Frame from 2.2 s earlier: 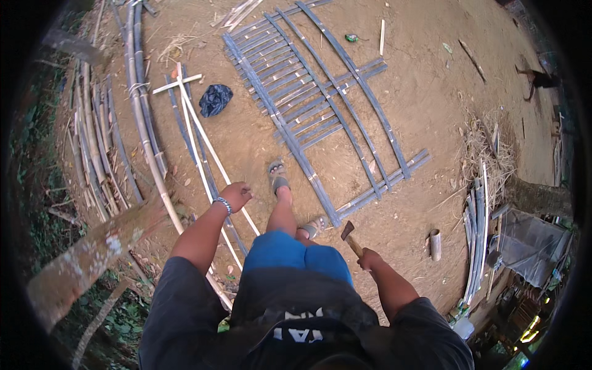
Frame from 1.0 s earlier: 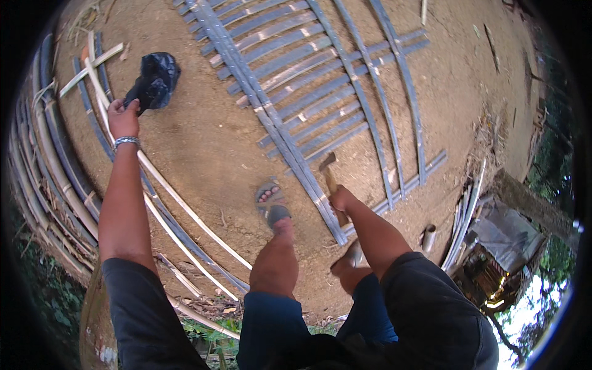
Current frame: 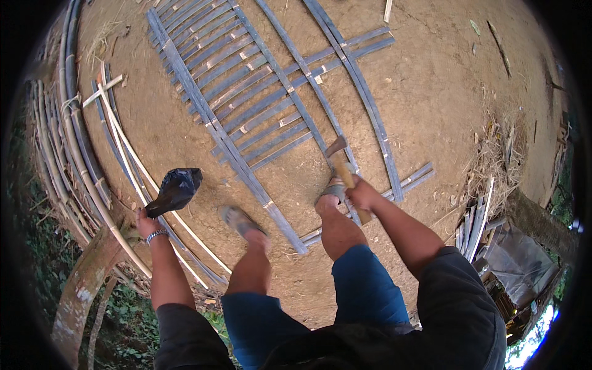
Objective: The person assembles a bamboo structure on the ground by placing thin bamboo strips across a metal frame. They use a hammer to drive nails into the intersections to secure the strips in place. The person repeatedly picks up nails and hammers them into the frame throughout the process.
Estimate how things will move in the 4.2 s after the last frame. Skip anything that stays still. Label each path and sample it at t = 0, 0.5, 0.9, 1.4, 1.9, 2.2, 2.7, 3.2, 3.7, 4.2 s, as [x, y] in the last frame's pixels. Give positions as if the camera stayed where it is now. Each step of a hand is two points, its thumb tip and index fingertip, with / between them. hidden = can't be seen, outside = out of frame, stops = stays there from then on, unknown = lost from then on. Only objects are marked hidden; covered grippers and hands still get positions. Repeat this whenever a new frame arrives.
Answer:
black plastic bag: [178, 189] [191, 185] [194, 185] stops
wooden-handled hatchet: [345, 173] [344, 118] [350, 120] [361, 131] [360, 125] [355, 129] stops
small bamboo offcut: [318, 80] [318, 80] [318, 80] [318, 80] [318, 80] [318, 80] [326, 87] [310, 108] stops
left hand: [143, 209]/[139, 205] [162, 215]/[157, 214] [186, 186]/[182, 184] [182, 190]/[180, 190] [182, 193]/[176, 192] [179, 199]/[175, 199] [200, 185]/[198, 187] [278, 131]/[279, 129] [283, 129]/[280, 121] [284, 127]/[280, 122]
right hand: [345, 191]/[346, 182] [348, 131]/[350, 122] [354, 131]/[359, 119] [362, 138]/[367, 135] [362, 131]/[371, 120] [322, 84]/[329, 75] [331, 86]/[337, 80] [320, 110]/[315, 108] [320, 106]/[311, 103] [317, 112]/[311, 106]

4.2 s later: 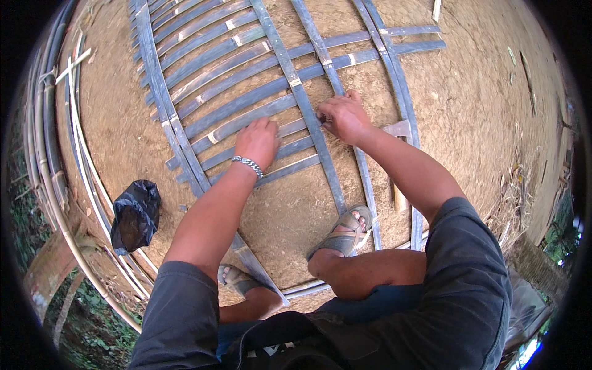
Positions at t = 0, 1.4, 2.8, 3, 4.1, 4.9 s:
left hand: [277, 141]/[273, 132] [284, 136]/[280, 123] [285, 136]/[281, 124] [284, 137]/[280, 124] [286, 137]/[282, 126] [251, 122]/[242, 108]
right hand: [330, 124]/[323, 115] [330, 118]/[320, 109] [333, 117]/[322, 97] [330, 120]/[320, 98] [310, 124]/[319, 110] [298, 97]/[312, 89]

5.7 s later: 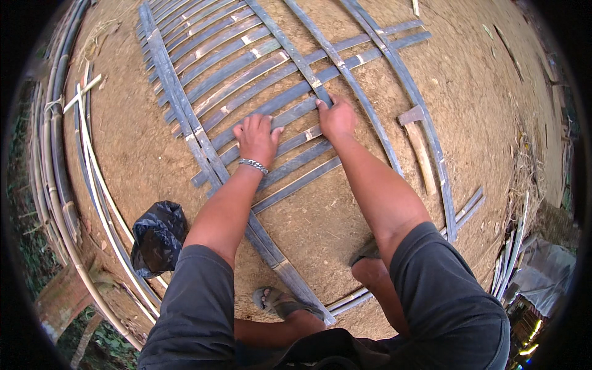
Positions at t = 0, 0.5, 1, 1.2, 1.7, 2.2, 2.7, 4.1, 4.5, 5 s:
left hand: [281, 129]/[270, 118] [287, 130]/[278, 118] [285, 131]/[277, 119] [286, 131]/[277, 120] [291, 129]/[282, 118] [292, 129]/[282, 118] [288, 128]/[279, 117] [288, 112]/[287, 103] [301, 107]/[298, 101] [302, 99]/[300, 95]
right hand: [318, 102]/[329, 96] [320, 103]/[330, 96] [319, 104]/[329, 98] [317, 105]/[328, 99] [322, 105]/[332, 100] [322, 103]/[332, 97] [321, 105]/[331, 97] [407, 153]/[414, 134] [407, 156]/[417, 139] [412, 165]/[415, 140]

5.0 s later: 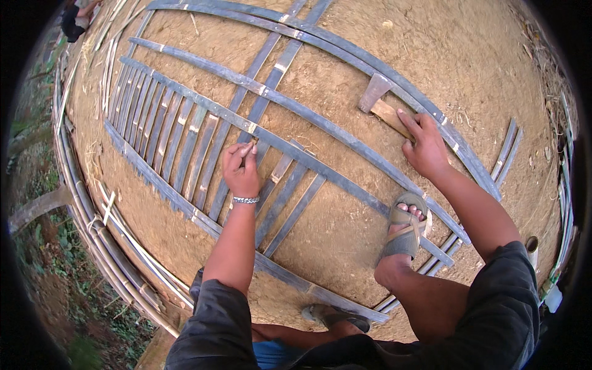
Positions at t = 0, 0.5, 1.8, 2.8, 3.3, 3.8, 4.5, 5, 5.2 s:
wooden-handled hatchet: [390, 115] [390, 115] [390, 115] [393, 120] [315, 141] [283, 150] [275, 148] [294, 137] [297, 139]
left hand: [253, 146]/[249, 143] [257, 147]/[255, 149] [266, 135]/[262, 133] [271, 133]/[269, 132] [274, 133]/[270, 134] [275, 134]/[271, 137] [275, 133]/[272, 136] [275, 133]/[271, 131] [263, 140]/[255, 128]
right hand: [410, 142]/[400, 112] [410, 146]/[400, 116] [411, 138]/[403, 108] [419, 149]/[420, 118] [355, 173]/[353, 147] [330, 172]/[321, 143] [326, 169]/[317, 140] [336, 164]/[331, 133] [335, 165]/[333, 134]

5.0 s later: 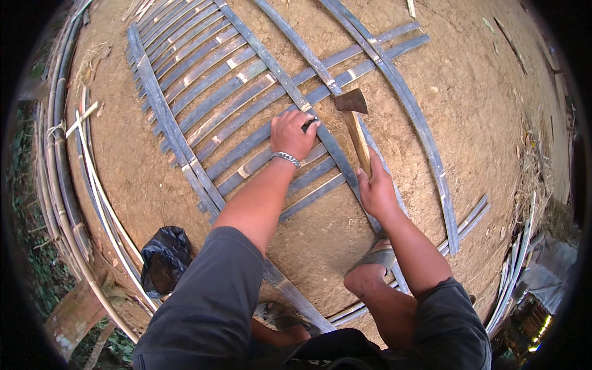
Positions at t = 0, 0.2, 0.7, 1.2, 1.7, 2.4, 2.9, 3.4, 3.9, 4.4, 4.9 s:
wooden-handled hatchet: [357, 132] [359, 133] [347, 137] [338, 142] [361, 141] [341, 142] [404, 178] [341, 139] [341, 141] [446, 198] [432, 190]
left hand: [314, 123]/[311, 119] [303, 123]/[301, 108] [303, 136]/[304, 105] stops
right hand: [360, 171]/[367, 145] [360, 172]/[369, 146] [354, 174]/[360, 148] [346, 176]/[351, 152] [352, 175]/[362, 149] [348, 175]/[352, 152] [354, 181]/[365, 162] [343, 175]/[352, 162] [350, 177]/[357, 163] [451, 230]/[456, 210] [426, 230]/[433, 208]

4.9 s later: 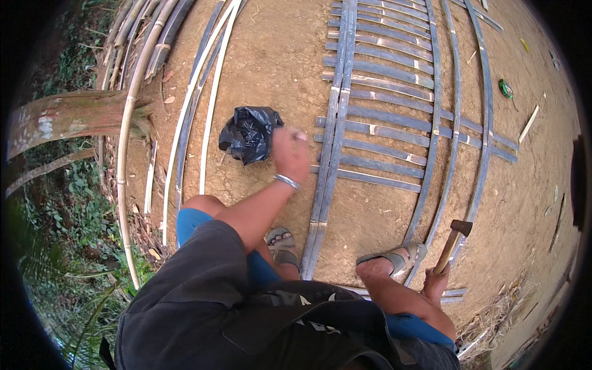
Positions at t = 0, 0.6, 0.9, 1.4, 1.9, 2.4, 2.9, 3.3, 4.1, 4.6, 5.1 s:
wooden-handled hatchet: [450, 247] [445, 242] [449, 231] [450, 172] [444, 147] [444, 146] [444, 143] [444, 144] [447, 167] [447, 174] [444, 175]
left hand: [302, 136]/[299, 132] [242, 131]/[238, 131] [233, 131]/[231, 128] [293, 145]/[289, 134] [368, 142]/[371, 138] [381, 154]/[379, 144] [381, 154]/[379, 145] [381, 154]/[379, 143] [395, 148]/[394, 144] [426, 156]/[426, 153] [424, 155]/[426, 154]
right hand: [427, 270]/[440, 259] [426, 262]/[437, 255] [432, 250]/[441, 245] [433, 193]/[446, 184] [425, 167]/[439, 161] [423, 166]/[437, 162] [423, 163]/[438, 160] [423, 164]/[438, 158] [425, 181]/[440, 178] [424, 182]/[436, 182] [421, 186]/[432, 186]

